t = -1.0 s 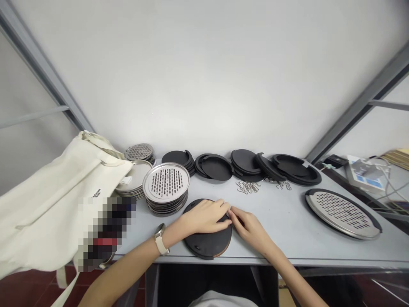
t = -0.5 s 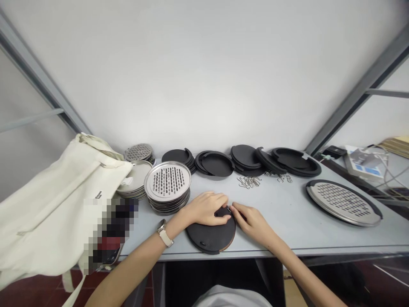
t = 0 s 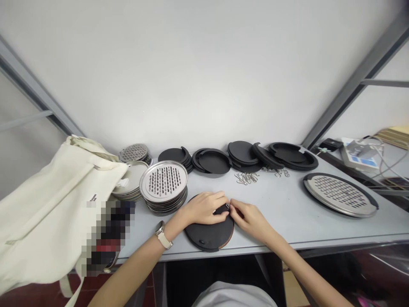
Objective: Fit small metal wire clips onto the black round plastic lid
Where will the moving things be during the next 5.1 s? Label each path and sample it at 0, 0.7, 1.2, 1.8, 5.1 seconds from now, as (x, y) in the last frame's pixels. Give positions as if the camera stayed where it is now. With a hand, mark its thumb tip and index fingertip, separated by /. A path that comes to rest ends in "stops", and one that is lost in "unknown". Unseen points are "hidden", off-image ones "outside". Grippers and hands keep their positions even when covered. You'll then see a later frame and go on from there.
black round plastic lid with red dot: (209, 223) (210, 223) (209, 223) (210, 222) (209, 215)

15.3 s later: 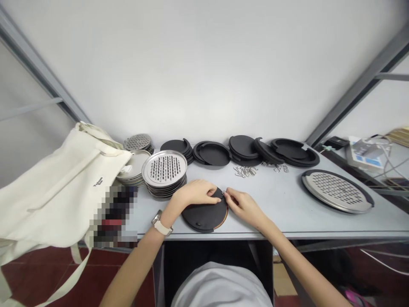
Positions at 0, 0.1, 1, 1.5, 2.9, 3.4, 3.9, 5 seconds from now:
left hand: (221, 201)/(208, 198) (220, 200)/(208, 197) (222, 199)/(224, 188) (220, 200)/(226, 191) (222, 200)/(225, 193) (222, 199)/(226, 191) (222, 199)/(225, 193) (222, 200)/(221, 194)

